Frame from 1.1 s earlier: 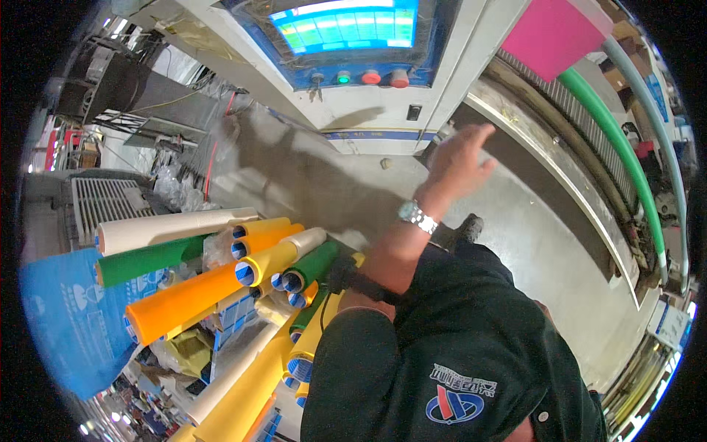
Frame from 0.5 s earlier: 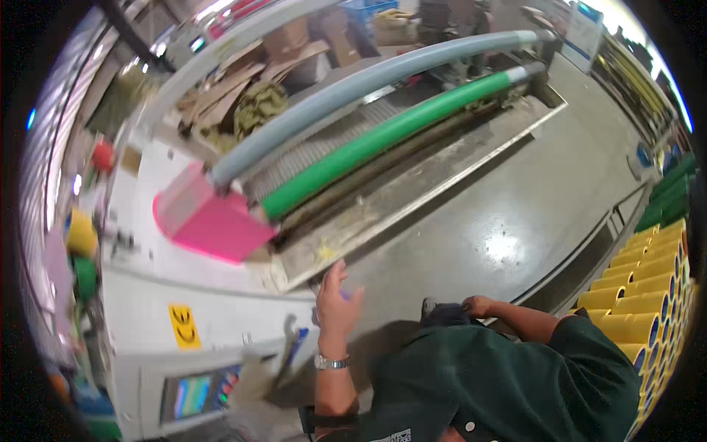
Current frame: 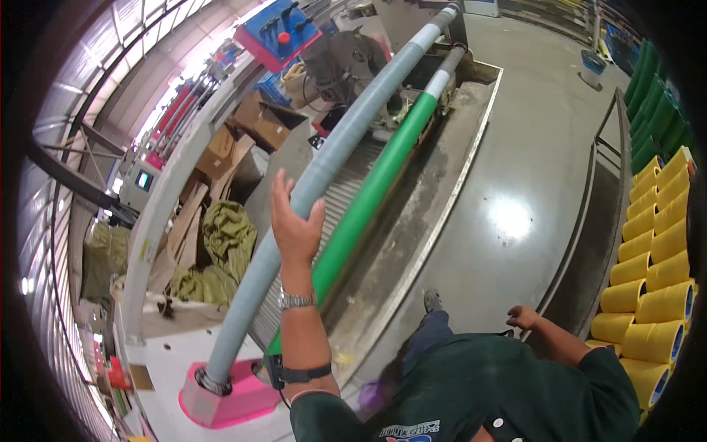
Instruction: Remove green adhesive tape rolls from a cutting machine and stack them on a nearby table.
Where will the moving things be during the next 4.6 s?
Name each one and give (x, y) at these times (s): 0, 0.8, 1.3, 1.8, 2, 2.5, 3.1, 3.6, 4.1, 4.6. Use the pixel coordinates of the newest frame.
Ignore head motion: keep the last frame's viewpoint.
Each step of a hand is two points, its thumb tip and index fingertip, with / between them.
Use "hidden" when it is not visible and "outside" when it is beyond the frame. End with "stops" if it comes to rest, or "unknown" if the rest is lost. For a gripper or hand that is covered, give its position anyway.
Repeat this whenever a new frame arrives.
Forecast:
left hand: (317, 202)/(283, 173) (312, 37)/(295, 25) (301, 34)/(287, 21) (297, 29)/(285, 20) (295, 29)/(282, 23) (294, 32)/(282, 29) (297, 10)/(264, 9) (409, 7)/outside (513, 93)/(511, 85) (531, 79)/(532, 76)
right hand: (508, 324)/(510, 315) (541, 262)/(541, 263) (540, 171)/(540, 172) (532, 152)/(532, 155) (532, 136)/(531, 140) (543, 149)/(543, 154) (539, 146)/(539, 150) (540, 159)/(541, 164) (554, 128)/(555, 130) (589, 70)/(593, 70)

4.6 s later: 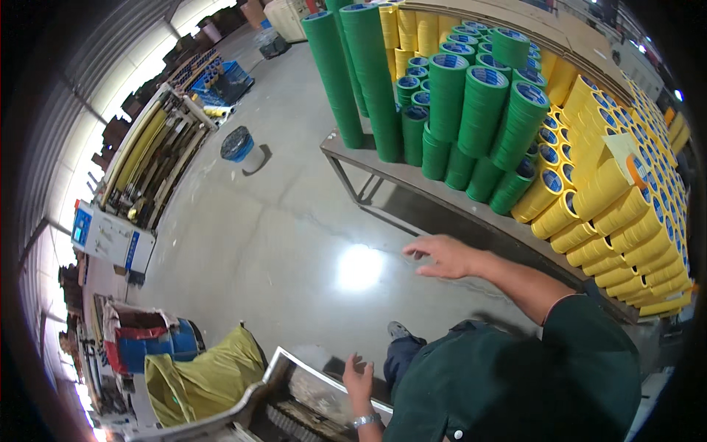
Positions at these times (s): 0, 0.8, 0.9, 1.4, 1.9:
tall stack of green tape rolls: (374, 85) (374, 85) (379, 83) (398, 120) (366, 116)
left hand: (371, 364)/(356, 354) (347, 220)/(335, 205) (353, 205)/(341, 188) (385, 169)/(384, 157) (392, 150)/(385, 133)
right hand: (420, 273)/(406, 252) (377, 26)/(360, 3) (372, 26)/(356, 3) (367, 37)/(366, 25) (378, 32)/(376, 22)

